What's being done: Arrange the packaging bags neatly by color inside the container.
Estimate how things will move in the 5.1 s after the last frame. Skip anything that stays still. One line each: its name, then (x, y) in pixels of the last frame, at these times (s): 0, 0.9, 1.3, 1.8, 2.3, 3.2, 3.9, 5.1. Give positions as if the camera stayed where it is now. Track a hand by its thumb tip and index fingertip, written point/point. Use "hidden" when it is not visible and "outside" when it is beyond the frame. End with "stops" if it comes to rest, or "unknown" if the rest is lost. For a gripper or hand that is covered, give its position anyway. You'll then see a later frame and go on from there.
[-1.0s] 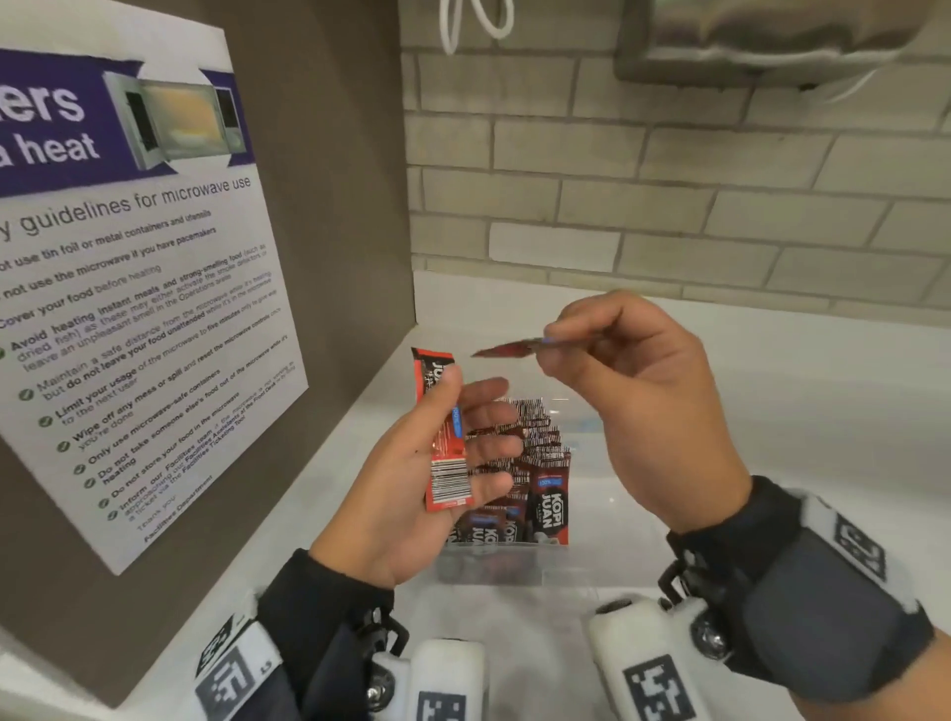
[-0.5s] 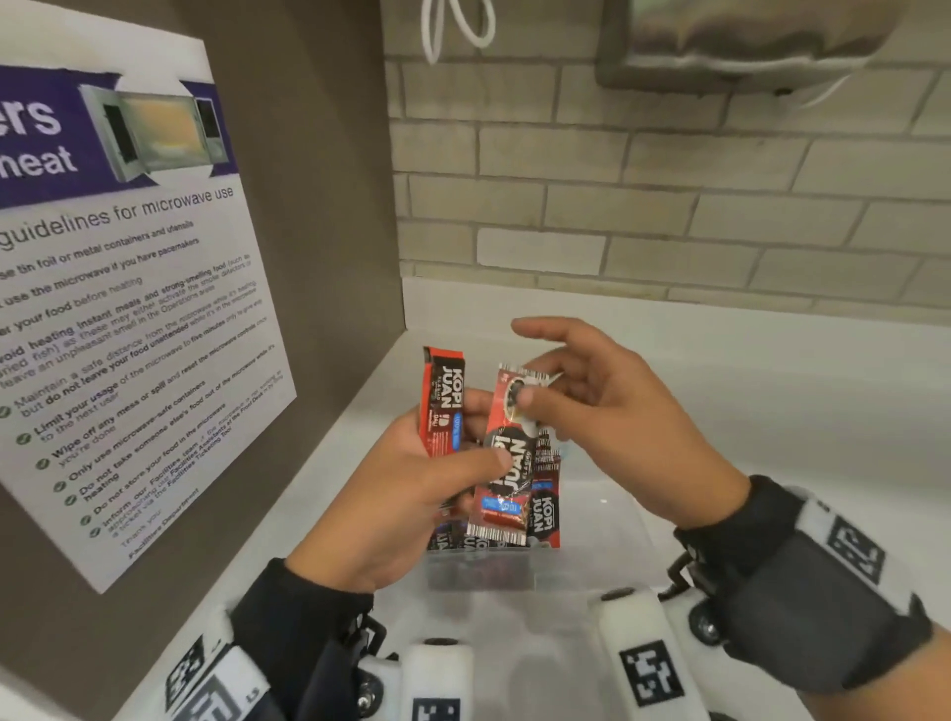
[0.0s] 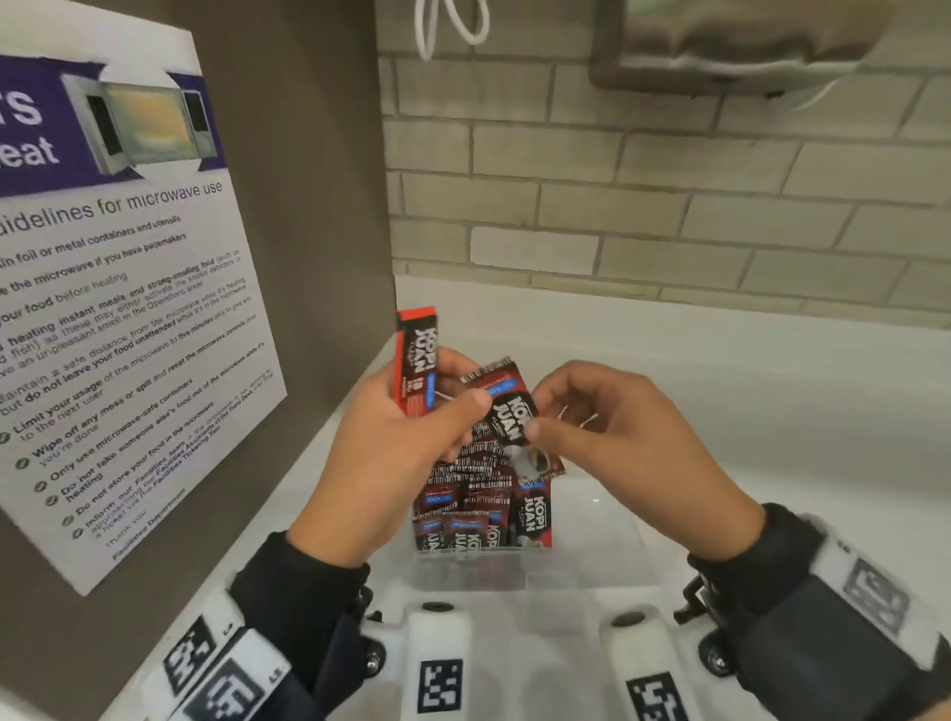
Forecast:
red and black coffee sachet: (418, 381) (378, 410) (389, 425) (489, 422) (547, 384) hidden hidden hidden
bunch of coffee sachets: (483, 488) (483, 488) (483, 488) (483, 488) (483, 488) (483, 488) (478, 464) (471, 467)
left hand: (482, 394)/(477, 375) (450, 404)/(439, 395) (358, 345)/(458, 384) (499, 430)/(501, 396) (461, 425)/(453, 394) (438, 545)/(397, 426) (476, 531)/(436, 414) (471, 553)/(433, 422)
right hand: (521, 429)/(531, 423) (547, 535)/(568, 488) (563, 531)/(562, 504) (481, 387)/(488, 381) (571, 356)/(587, 333) (537, 538)/(559, 451) (513, 542)/(482, 456) (484, 422)/(473, 422)

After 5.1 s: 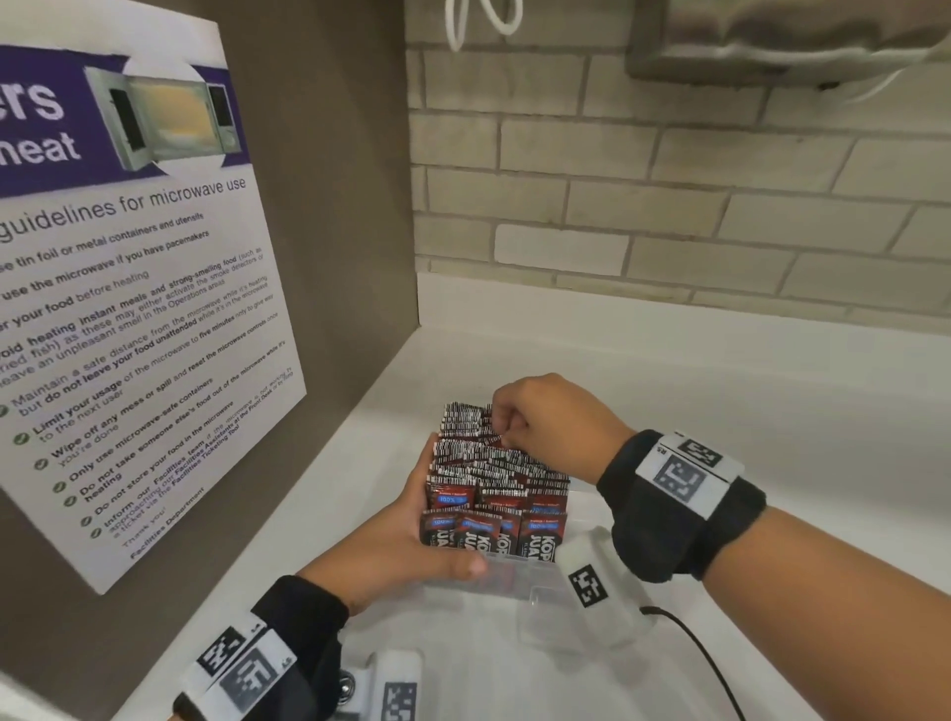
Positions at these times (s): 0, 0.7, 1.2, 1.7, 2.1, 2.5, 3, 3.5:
bunch of coffee sachets: (493, 482) (495, 481) (496, 479) (499, 482) (502, 484) (500, 478) (498, 475) (470, 378)
clear plastic container: (544, 523) (544, 523) (544, 523) (544, 523) (544, 523) (544, 523) (551, 520) (511, 412)
left hand: (489, 568)/(453, 428) (486, 565)/(454, 429) (475, 566)/(438, 428) (490, 565)/(454, 426) (496, 568)/(458, 433) (487, 562)/(448, 433) (452, 543)/(458, 490) (421, 422)/(444, 411)
right hand: (506, 429)/(494, 429) (511, 416)/(502, 427) (598, 451)/(580, 426) (555, 560)/(508, 479) (517, 572)/(510, 463) (520, 555)/(539, 460) (662, 580)/(665, 498) (587, 442)/(607, 404)

